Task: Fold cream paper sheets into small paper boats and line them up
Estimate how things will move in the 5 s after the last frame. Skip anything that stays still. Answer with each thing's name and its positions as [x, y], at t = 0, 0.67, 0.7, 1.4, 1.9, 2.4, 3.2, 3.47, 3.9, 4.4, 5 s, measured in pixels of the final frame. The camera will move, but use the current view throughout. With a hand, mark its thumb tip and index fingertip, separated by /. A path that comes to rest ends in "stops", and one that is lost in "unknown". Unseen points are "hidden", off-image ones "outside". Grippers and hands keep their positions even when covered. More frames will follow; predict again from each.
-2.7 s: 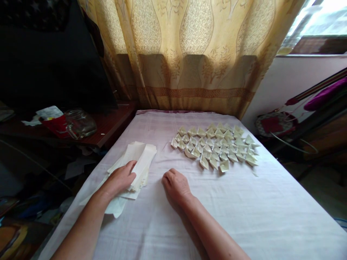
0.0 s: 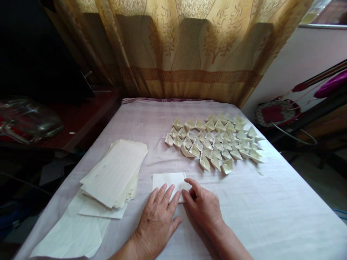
left hand: [180, 216]/[180, 193] [181, 215]/[180, 193] [181, 216]/[180, 193] [178, 212]/[180, 192] [181, 213]/[180, 192] [182, 213]/[180, 192] [181, 213]/[179, 193] [181, 217]/[183, 196] [173, 220]/[181, 201] [156, 225]/[162, 203] [153, 226]/[160, 203]
right hand: [186, 190]/[184, 181] [186, 188]/[183, 189] [186, 188]/[183, 189] [185, 188]/[183, 181] [185, 188]/[183, 181] [185, 188]/[183, 181] [187, 196]/[185, 187] [190, 196]/[185, 188] [190, 196]/[185, 188] [189, 195]/[185, 189] [158, 227]/[157, 196]

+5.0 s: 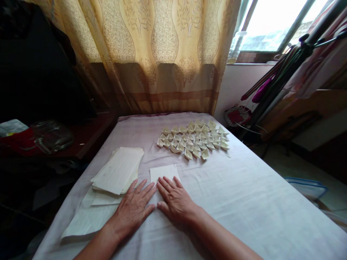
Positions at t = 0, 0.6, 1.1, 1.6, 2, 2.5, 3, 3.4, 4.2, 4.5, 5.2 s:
cream paper sheet: [164, 176] [165, 176] [164, 175] [173, 173] [172, 181] [168, 180] stops
left hand: [154, 206]/[158, 188] [155, 200]/[157, 189] [170, 186]/[169, 187] [169, 184]/[173, 184] [161, 189]/[166, 188] [160, 184]/[159, 170] [170, 198]/[172, 185] [170, 197]/[172, 184] [169, 196]/[171, 184] [168, 197]/[171, 185] [166, 203]/[172, 190]
right hand: [158, 204]/[155, 183] [178, 199]/[174, 184] [177, 186]/[174, 184] [178, 185]/[175, 188] [184, 189]/[177, 186] [178, 180]/[179, 182] [178, 179]/[176, 172] [178, 178]/[177, 182] [177, 178]/[177, 182] [176, 179]/[177, 182] [180, 183]/[180, 181]

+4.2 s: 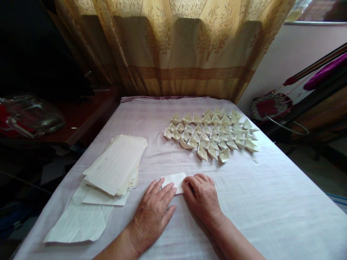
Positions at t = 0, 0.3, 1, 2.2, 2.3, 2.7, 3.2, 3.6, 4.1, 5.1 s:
left hand: [174, 204]/[178, 190] [173, 204]/[178, 190] [169, 210]/[178, 196] [162, 197]/[164, 192] [163, 195]/[164, 191] [162, 190]/[162, 188] [160, 180]/[160, 177] [158, 183]/[167, 174] [165, 191]/[171, 185] [171, 194]/[169, 198]
right hand: [186, 182]/[185, 187] [184, 184]/[184, 187] [188, 188]/[188, 185] [188, 187]/[188, 185] [188, 187]/[188, 185] [188, 187]/[188, 185] [188, 188]/[189, 186] [189, 187]/[188, 185] [183, 197]/[177, 195] [183, 198]/[182, 199]

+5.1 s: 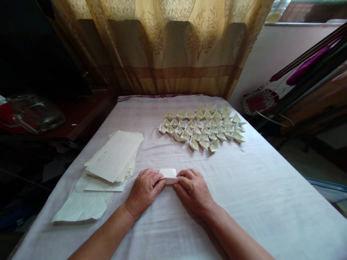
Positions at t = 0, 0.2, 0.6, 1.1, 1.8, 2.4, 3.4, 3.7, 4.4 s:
left hand: [164, 180]/[162, 184] [163, 176]/[162, 174] [164, 173]/[164, 167] [168, 186]/[172, 177] [167, 186]/[172, 175] [166, 186]/[172, 176] [161, 182]/[164, 173] [159, 187]/[167, 187] [162, 178]/[162, 169]
right hand: [175, 183]/[174, 184] [175, 178]/[176, 183] [174, 175]/[176, 182] [174, 174]/[177, 177] [179, 172]/[174, 173] [176, 174]/[175, 174] [178, 181]/[177, 182] [180, 186]/[176, 185] [177, 180]/[177, 185]

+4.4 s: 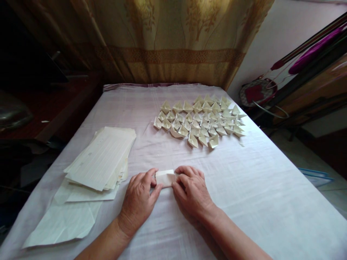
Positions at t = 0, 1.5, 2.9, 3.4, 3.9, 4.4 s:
left hand: [159, 182]/[158, 172] [161, 182]/[165, 178] [156, 182]/[163, 176] [153, 183]/[160, 177] [156, 180]/[160, 176] [159, 181]/[162, 169]
right hand: [175, 182]/[176, 187] [174, 179]/[170, 172] [176, 179]/[169, 174] [169, 180]/[171, 174] [180, 176]/[172, 170] [175, 184]/[175, 179]

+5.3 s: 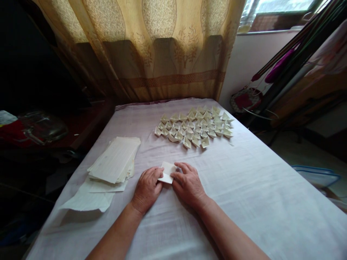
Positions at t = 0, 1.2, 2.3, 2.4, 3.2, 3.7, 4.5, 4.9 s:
left hand: [157, 181]/[165, 173] [160, 182]/[167, 176] [164, 183]/[164, 183] [164, 181]/[164, 181] [163, 180]/[163, 183] [162, 179]/[164, 179] [162, 180]/[167, 178] [163, 180]/[167, 178]

